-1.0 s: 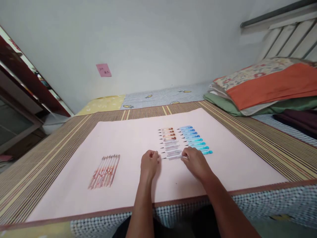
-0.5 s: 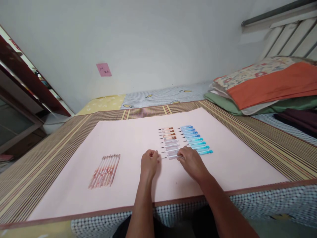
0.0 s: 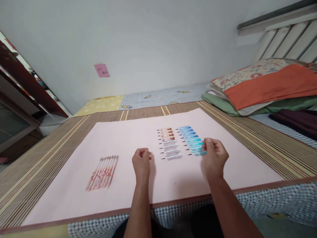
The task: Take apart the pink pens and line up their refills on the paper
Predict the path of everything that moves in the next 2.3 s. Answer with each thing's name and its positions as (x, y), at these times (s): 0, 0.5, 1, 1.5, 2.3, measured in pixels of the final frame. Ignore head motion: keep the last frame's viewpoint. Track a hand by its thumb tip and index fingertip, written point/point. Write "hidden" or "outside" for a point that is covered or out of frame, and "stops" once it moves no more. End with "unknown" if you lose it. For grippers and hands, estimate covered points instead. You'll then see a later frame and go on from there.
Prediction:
left hand: (148, 150)/(148, 151) (146, 149)/(146, 151) (145, 148)/(148, 149) (174, 157)/(167, 143) (180, 148)/(170, 138)
right hand: (207, 139)/(205, 141) (203, 140)/(201, 142) (199, 141)/(197, 145) (192, 142)/(190, 146) (190, 142)/(188, 146)

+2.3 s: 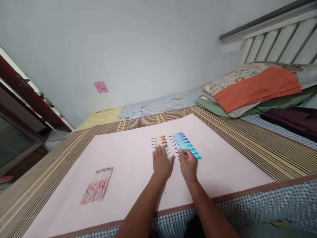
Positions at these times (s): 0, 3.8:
left hand: (173, 156)/(164, 146) (156, 140)/(159, 135)

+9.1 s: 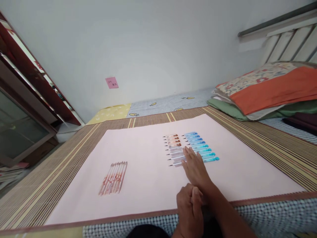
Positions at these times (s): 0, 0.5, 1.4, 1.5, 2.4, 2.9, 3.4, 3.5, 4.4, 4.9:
left hand: (194, 188)/(203, 199) (192, 188)/(202, 200) (193, 189)/(203, 202) (194, 191)/(204, 203) (195, 190)/(204, 203) stops
right hand: (183, 160)/(181, 149) (172, 169)/(174, 155) (175, 167)/(174, 154) (177, 167)/(173, 158) (181, 166)/(175, 156) (184, 165)/(181, 166) (181, 164)/(181, 166) (181, 164)/(180, 166) (192, 161)/(189, 160) (189, 162)/(183, 157)

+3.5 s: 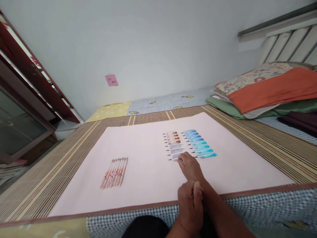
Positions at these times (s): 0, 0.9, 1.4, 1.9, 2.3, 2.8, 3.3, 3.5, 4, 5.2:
right hand: (180, 160)/(179, 162) (191, 157)/(188, 156) (187, 158)/(182, 153) (179, 157)/(179, 150) (176, 157)/(177, 151) (174, 161)/(174, 154) (174, 156)/(174, 148) (176, 152)/(173, 147) (173, 153)/(169, 150) (176, 147)/(171, 143)

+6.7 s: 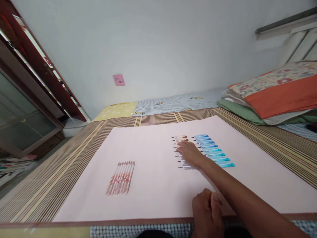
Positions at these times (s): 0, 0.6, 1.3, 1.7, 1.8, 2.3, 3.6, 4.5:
left hand: (211, 193)/(221, 207) (210, 192)/(221, 207) (210, 193)/(218, 200) (206, 190)/(214, 197) (192, 178)/(198, 180) (174, 152)/(179, 149) (172, 153)/(174, 146) (175, 155)/(177, 152)
right hand: (182, 152)/(176, 153) (191, 145)/(184, 143) (196, 149)/(191, 150) (196, 149)/(190, 150) (196, 150)/(190, 150) (198, 151)/(190, 147) (196, 152)/(189, 147) (200, 153)/(193, 150)

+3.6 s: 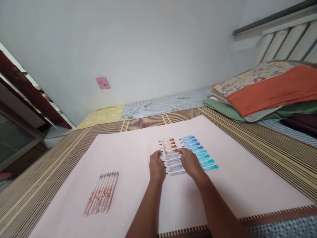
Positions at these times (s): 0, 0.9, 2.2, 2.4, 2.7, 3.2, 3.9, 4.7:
left hand: (159, 159)/(161, 152) (162, 162)/(163, 158) (161, 161)/(163, 164) (161, 161)/(163, 162) (161, 161)/(164, 162) (160, 161)/(163, 161) (163, 164)/(166, 166) (164, 165)/(167, 167)
right hand: (183, 156)/(176, 151) (186, 157)/(180, 155) (186, 158)/(183, 161) (186, 158)/(183, 161) (187, 157)/(181, 158) (187, 157)/(181, 157) (190, 159)/(184, 161) (188, 160)/(183, 163)

